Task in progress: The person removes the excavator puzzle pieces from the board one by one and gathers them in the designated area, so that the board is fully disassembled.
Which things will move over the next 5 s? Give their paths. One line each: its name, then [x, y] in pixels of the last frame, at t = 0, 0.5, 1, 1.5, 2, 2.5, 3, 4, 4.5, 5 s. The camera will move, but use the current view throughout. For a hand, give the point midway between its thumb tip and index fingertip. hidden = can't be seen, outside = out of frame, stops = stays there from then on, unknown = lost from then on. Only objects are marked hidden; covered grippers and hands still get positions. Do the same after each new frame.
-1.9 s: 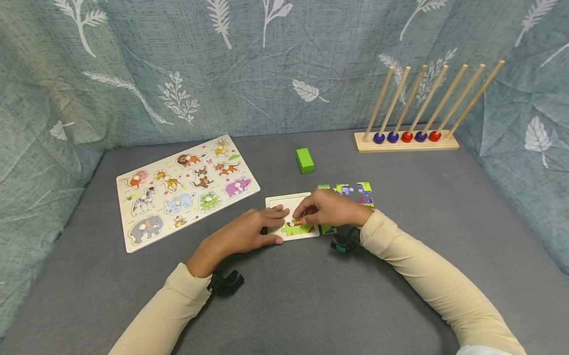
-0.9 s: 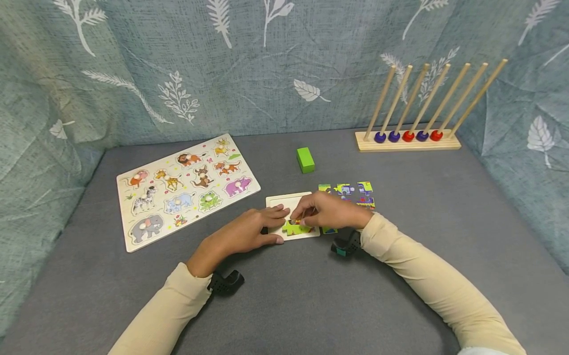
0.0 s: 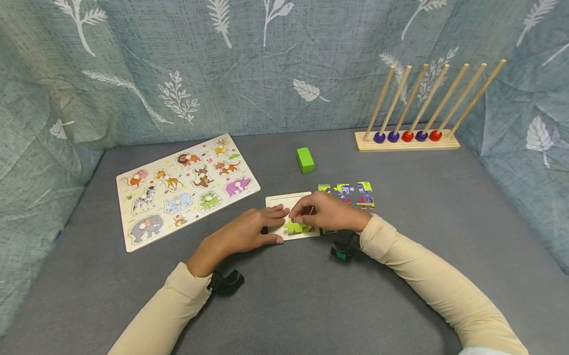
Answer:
lime green jigsaw piece: [295, 227] [303, 223] [311, 224] [318, 223] [329, 215] [338, 216] [346, 221] [351, 226] stops
right hand: [283, 219] [291, 215] [297, 215] [304, 214] [315, 208] [323, 209] [331, 211] [336, 213] [331, 208] [316, 210]

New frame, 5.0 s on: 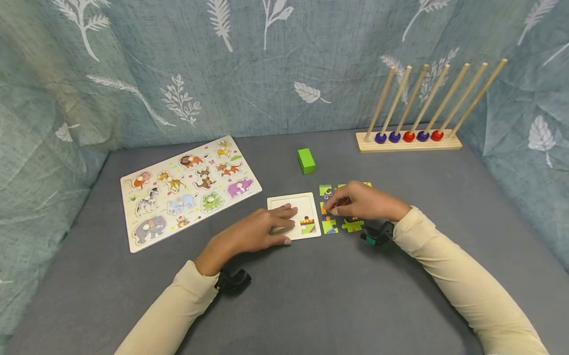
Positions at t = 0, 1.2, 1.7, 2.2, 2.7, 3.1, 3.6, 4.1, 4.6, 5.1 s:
green and orange jigsaw piece: [308, 226] [308, 226] [308, 226] [308, 225] [308, 226] [307, 226] [307, 226] [310, 224] [323, 221] [338, 218]
right hand: [317, 211] [298, 217] [297, 217] [296, 217] [295, 215] [294, 216] [294, 221] [297, 216] [307, 213] [321, 210]

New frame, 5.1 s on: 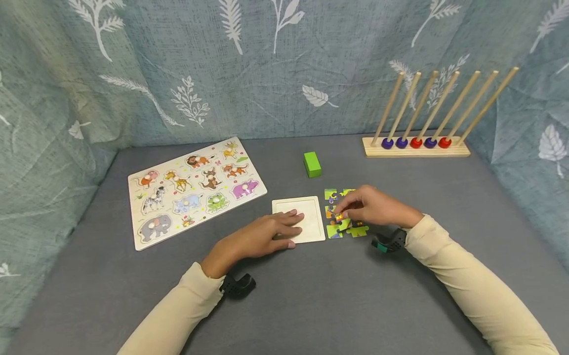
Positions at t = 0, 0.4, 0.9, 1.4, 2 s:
green and orange jigsaw piece: [342, 223] [359, 224] [375, 227] stops
right hand: [326, 213] [342, 213] [357, 216] [360, 218] [361, 211]

